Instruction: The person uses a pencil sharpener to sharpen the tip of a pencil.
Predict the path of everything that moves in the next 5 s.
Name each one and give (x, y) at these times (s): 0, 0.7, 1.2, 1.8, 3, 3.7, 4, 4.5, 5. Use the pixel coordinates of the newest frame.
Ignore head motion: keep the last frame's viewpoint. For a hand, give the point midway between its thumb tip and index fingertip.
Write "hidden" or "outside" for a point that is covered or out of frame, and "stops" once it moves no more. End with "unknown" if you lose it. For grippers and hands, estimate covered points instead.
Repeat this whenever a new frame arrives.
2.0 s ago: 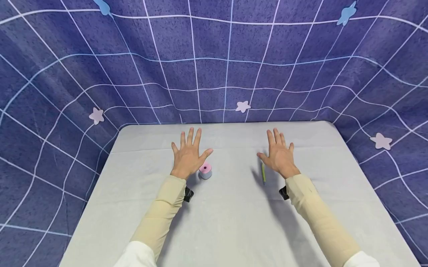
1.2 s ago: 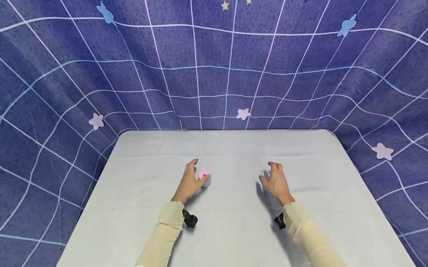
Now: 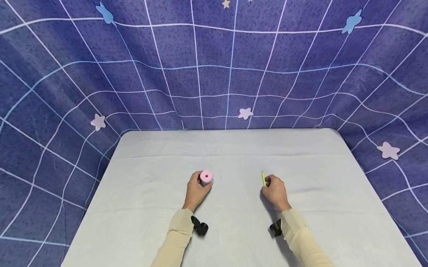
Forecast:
blue and pink pencil sharpener: (206, 178) (206, 179) (207, 176) (214, 175) (230, 178) (232, 181) (230, 181) (223, 177) (225, 180)
yellow-green pencil: (263, 179) (264, 185) (264, 181) (255, 175) (241, 178) stops
left hand: (204, 178) (203, 179) (204, 175) (210, 174) (222, 177) stops
right hand: (261, 185) (262, 189) (263, 184) (253, 176) (237, 179) stops

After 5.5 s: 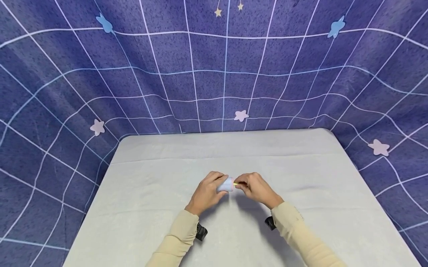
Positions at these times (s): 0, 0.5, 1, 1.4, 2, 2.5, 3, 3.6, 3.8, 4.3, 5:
blue and pink pencil sharpener: (227, 185) (225, 181) (218, 179) (220, 183) (227, 185) (221, 180) (219, 181) (228, 189) (228, 191) (223, 184) (221, 184)

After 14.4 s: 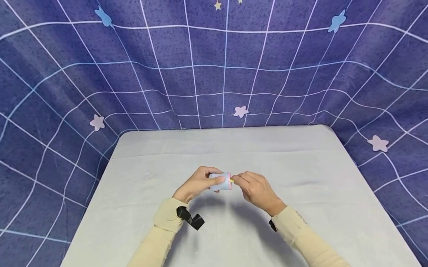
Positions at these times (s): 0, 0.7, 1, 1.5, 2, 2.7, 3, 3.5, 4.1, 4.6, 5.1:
blue and pink pencil sharpener: (221, 182) (222, 181) (222, 179) (221, 183) (222, 181) (222, 184) (220, 182) (220, 183) (222, 183) (227, 188) (221, 183)

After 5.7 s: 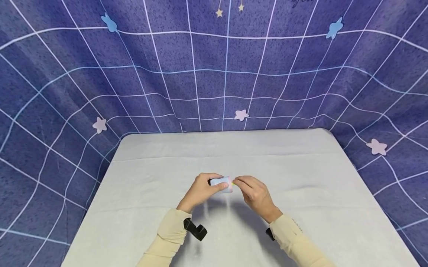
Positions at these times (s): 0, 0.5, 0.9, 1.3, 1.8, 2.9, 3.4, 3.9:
left hand: (223, 182) (223, 187) (226, 189) (226, 190) (224, 183) (223, 182) (224, 188) (225, 185)

